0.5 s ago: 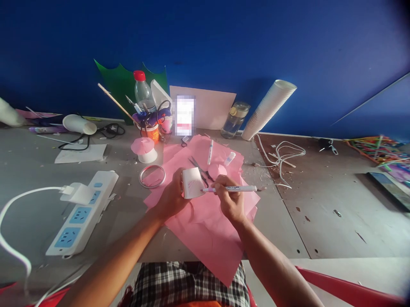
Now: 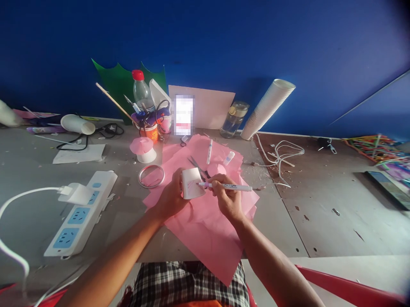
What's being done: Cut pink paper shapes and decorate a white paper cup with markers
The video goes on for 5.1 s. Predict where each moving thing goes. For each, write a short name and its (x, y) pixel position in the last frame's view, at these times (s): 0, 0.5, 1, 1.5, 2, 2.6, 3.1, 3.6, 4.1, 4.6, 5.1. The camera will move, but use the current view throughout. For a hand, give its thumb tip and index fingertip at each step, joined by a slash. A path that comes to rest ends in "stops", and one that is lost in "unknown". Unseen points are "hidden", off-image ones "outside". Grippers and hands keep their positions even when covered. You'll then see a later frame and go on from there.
white marker with purple tip: (225, 186) (226, 186) (224, 190) (223, 193) (225, 193) (222, 193) (223, 192) (227, 190) (225, 194) stops
right hand: (215, 181)/(209, 185) (214, 180)/(208, 183) (213, 185)/(208, 190) (211, 188)/(205, 191) (212, 187)/(208, 191) (210, 187)/(206, 191) (212, 186)/(208, 191) (215, 184)/(211, 191) (212, 186)/(209, 195) (211, 186)/(208, 194) (209, 187)/(205, 192)

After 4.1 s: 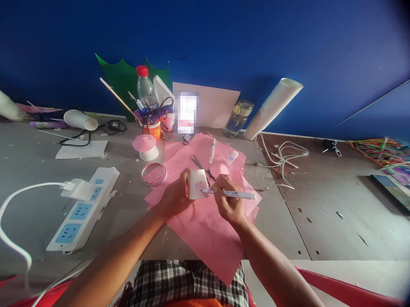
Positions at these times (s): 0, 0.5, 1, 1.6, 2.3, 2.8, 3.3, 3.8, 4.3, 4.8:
white paper cup: (198, 184) (198, 185) (198, 185) (199, 185) (195, 182) (191, 178) (192, 177) (193, 179) (189, 175) (187, 173)
white marker with purple tip: (229, 194) (228, 193) (226, 193) (229, 193) (239, 188) (220, 192) (214, 194) (218, 192) (231, 187) (226, 195)
left hand: (198, 193)/(194, 174) (198, 193)/(194, 175) (198, 193)/(194, 175) (197, 194)/(195, 175) (196, 193)/(191, 171) (196, 187)/(187, 167) (199, 191)/(188, 164) (191, 185)/(196, 182) (193, 185)/(190, 176) (196, 183)/(196, 174)
right hand: (215, 186)/(212, 194) (214, 186)/(211, 193) (213, 186)/(208, 191) (216, 185)/(212, 191) (230, 181)/(221, 170) (209, 188)/(207, 178) (209, 189)/(201, 183) (211, 185)/(207, 178) (223, 182)/(221, 173) (218, 189)/(210, 180)

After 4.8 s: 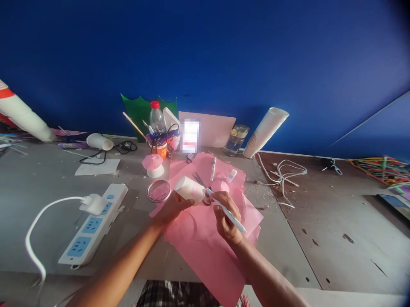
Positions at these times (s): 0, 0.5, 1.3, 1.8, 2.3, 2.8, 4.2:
right hand: (218, 205)/(211, 196) (215, 206)/(208, 204) (212, 207)/(205, 206) (213, 207)/(205, 206) (212, 210)/(204, 207) (214, 208)/(206, 206) (210, 210)/(202, 206)

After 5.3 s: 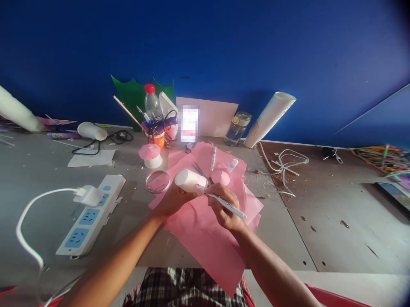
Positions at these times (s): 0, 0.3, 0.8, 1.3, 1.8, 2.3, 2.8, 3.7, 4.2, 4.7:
white marker with purple tip: (224, 203) (227, 201) (228, 202) (226, 201) (231, 198) (230, 197) (230, 193) (229, 194) (234, 190) (232, 194)
left hand: (201, 192)/(198, 184) (201, 192)/(199, 183) (200, 191)/(200, 183) (201, 191)/(200, 183) (201, 192)/(201, 183) (201, 193)/(201, 184) (199, 190)/(200, 182) (198, 190)/(198, 181) (199, 192)/(199, 182) (194, 191)/(193, 174)
right hand: (212, 197)/(206, 195) (215, 194)/(209, 192) (215, 194)/(209, 192) (214, 194)/(208, 193) (216, 191)/(211, 190) (217, 191)/(211, 189) (217, 188)/(212, 188) (218, 189)/(213, 189) (221, 186)/(216, 187) (221, 189)/(213, 186)

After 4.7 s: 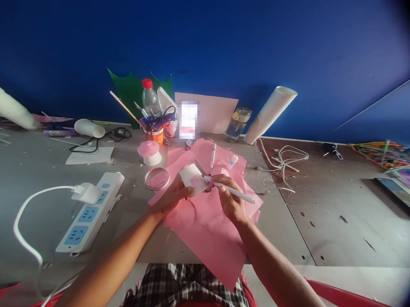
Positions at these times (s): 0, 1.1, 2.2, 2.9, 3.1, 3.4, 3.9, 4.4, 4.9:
white paper cup: (193, 179) (194, 180) (197, 185) stops
left hand: (194, 188)/(192, 171) (200, 192)/(194, 170) (200, 196)/(195, 172) stops

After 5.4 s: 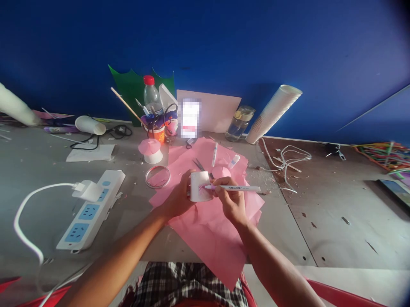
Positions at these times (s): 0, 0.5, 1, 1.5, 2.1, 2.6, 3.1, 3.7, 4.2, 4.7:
right hand: (217, 185)/(215, 187) (218, 186)/(215, 187) (217, 187)/(214, 188) (215, 189)/(214, 191) (216, 190)/(214, 191) (216, 190)/(215, 193) (216, 189)/(215, 192) (217, 191)/(217, 194) (216, 196)/(216, 198) (218, 197)/(217, 198)

